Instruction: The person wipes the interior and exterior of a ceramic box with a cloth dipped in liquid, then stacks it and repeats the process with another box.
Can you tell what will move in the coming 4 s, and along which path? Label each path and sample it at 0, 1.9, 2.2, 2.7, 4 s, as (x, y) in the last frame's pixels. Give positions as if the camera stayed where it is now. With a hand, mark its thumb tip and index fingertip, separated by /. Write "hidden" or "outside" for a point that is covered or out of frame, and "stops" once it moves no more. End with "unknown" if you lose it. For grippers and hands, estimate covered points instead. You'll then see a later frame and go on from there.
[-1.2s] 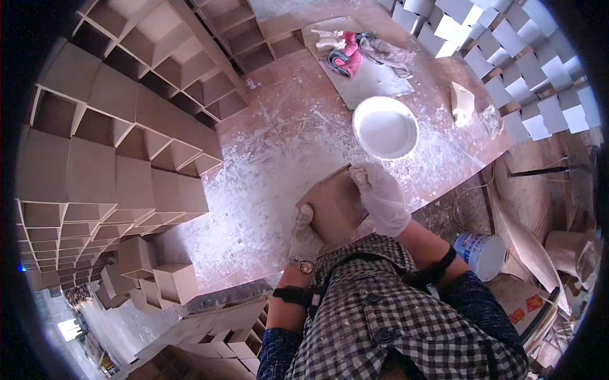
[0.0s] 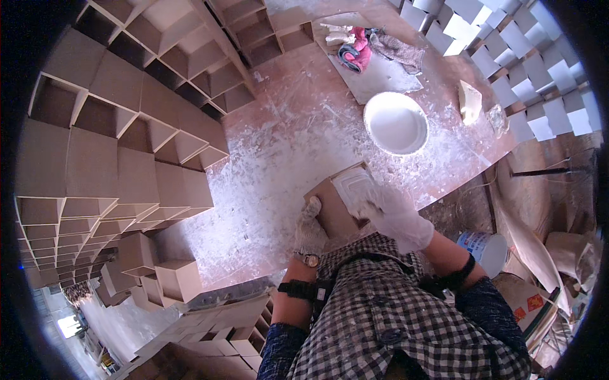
small brown open square box: (343, 201) (338, 197) (339, 196) (340, 192) (333, 188)
wadded off-white wiping cloth: (367, 211) (347, 214) (366, 211) (368, 216) (357, 199)
left hand: (315, 201)/(331, 189) (308, 193)/(322, 184) (308, 181)/(324, 175) (332, 222)/(330, 202) (295, 181)/(310, 174)
right hand: (362, 204)/(360, 200) (355, 211)/(345, 205) (369, 223)/(360, 218) (374, 219)/(366, 216) (365, 214)/(353, 211)

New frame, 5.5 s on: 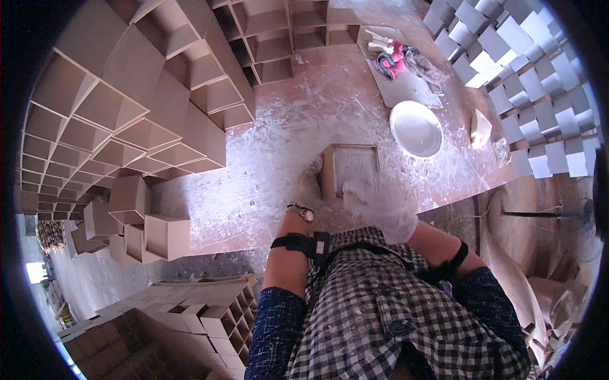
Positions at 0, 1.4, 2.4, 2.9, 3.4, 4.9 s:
wadded off-white wiping cloth: (356, 195) (357, 184) (376, 133) (333, 164) (349, 142) (367, 198)
right hand: (357, 192)/(353, 183) (355, 185)/(349, 177) (366, 140)/(369, 140) (338, 168)/(334, 159) (339, 149)/(336, 136) (368, 210)/(357, 196)

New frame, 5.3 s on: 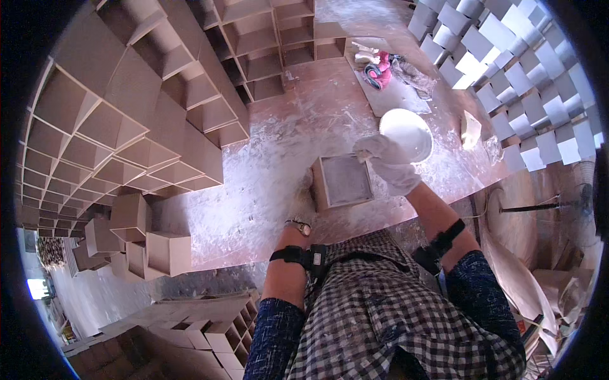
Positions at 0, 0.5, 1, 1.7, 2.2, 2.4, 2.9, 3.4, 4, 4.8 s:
small brown open square box: (342, 181) (337, 186) (338, 185) (336, 183) (327, 179) (339, 169) (345, 155) (351, 167) (350, 171) (342, 164)
wadded off-white wiping cloth: (364, 149) (378, 211) (379, 218) (363, 213) (412, 192) (409, 186) (423, 173) (372, 136) (371, 138) (398, 156)
left hand: (306, 171)/(317, 170) (305, 174)/(315, 172) (305, 172)/(319, 172) (302, 172)/(317, 170) (297, 164)/(305, 164) (321, 164)/(321, 166) (371, 185)/(359, 183) (351, 199)/(350, 183) (348, 200)/(349, 186) (363, 187)/(356, 165)
right hand: (367, 157)/(360, 154) (373, 214)/(370, 207) (377, 217)/(371, 213) (363, 213)/(359, 203) (417, 194)/(417, 188) (412, 186)/(412, 178) (425, 174)/(424, 169) (371, 142)/(368, 139) (375, 146)/(369, 143) (393, 152)/(391, 151)

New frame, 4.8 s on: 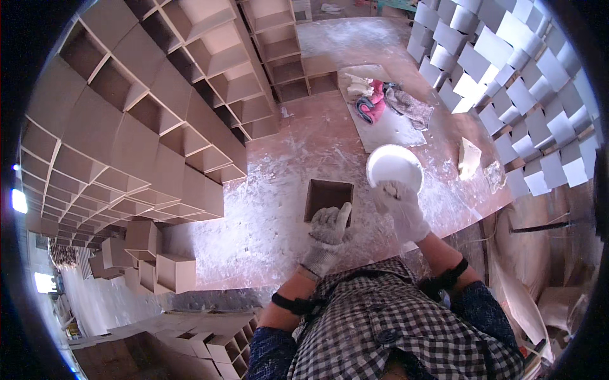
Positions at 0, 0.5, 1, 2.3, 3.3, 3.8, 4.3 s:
small brown open square box: (329, 202) (331, 203) (332, 202) (327, 203) (335, 191) (335, 191) (328, 195)
wadded off-white wiping cloth: (383, 196) (369, 208) (365, 178) (364, 231) (352, 205) (362, 189) (375, 219)
left hand: (350, 225)/(343, 204) (330, 228)/(330, 213) (328, 228)/(330, 213) (328, 228)/(326, 218) (322, 215)/(325, 200) (325, 217)/(329, 199) (323, 219)/(323, 213)
right hand: (378, 192)/(377, 190) (358, 213)/(359, 213) (356, 185)/(353, 185) (358, 230)/(355, 223) (343, 202)/(343, 208) (357, 188)/(357, 195) (371, 217)/(370, 219)

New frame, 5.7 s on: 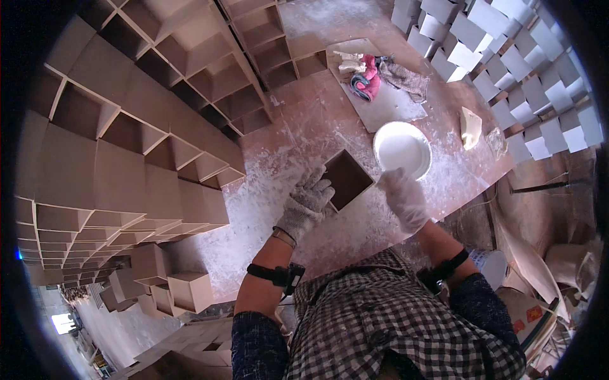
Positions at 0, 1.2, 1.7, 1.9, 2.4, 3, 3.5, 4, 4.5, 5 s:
small brown open square box: (344, 180) (325, 191) (334, 201) (327, 199) (323, 203) (331, 203) (347, 220) (350, 219) (355, 216) (370, 215)
wadded off-white wiping cloth: (389, 181) (447, 207) (400, 193) (388, 226) (364, 318) (415, 282) (415, 160) (416, 155) (435, 184) (424, 198)
left hand: (326, 208)/(330, 192) (329, 193)/(326, 181) (331, 215)/(333, 204) (329, 217)/(331, 206) (322, 221)/(325, 211) (329, 223)/(333, 214) (334, 229)/(340, 218) (342, 229)/(340, 216) (350, 235)/(350, 220) (365, 232)/(367, 218)
right hand: (387, 182)/(385, 183) (446, 203)/(446, 202) (403, 206)/(398, 201) (399, 237)/(399, 232) (378, 295)/(378, 286) (393, 308)/(396, 296) (420, 163)/(413, 163) (421, 160)/(414, 160) (432, 188)/(427, 188) (420, 205)/(419, 203)

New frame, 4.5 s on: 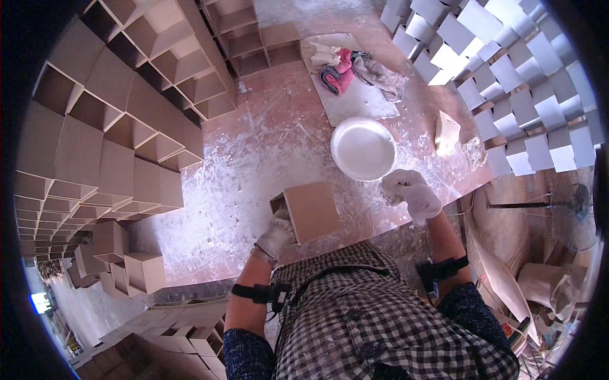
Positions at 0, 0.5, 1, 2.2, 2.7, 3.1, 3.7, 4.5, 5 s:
small brown open square box: (307, 212) (323, 213) (318, 213) (321, 214) (327, 212) (324, 213) stops
wadded off-white wiping cloth: (394, 186) (376, 199) (341, 208) (328, 210) (325, 249) (331, 241) (359, 195) (330, 204) (317, 192)
left hand: (300, 231)/(302, 216) (316, 230)/(319, 216) (312, 234)/(316, 221) (326, 240)/(324, 228) (323, 240)/(323, 228) (326, 240)/(329, 220) (322, 239)/(322, 224) (326, 239)/(327, 219) (330, 238)/(330, 209)
right hand: (390, 190)/(384, 189) (371, 206)/(371, 204) (345, 218)/(341, 211) (328, 230)/(322, 215) (320, 247)/(314, 238) (327, 239)/(322, 230) (355, 204)/(358, 186) (331, 218)/(326, 203) (321, 210)/(318, 191)

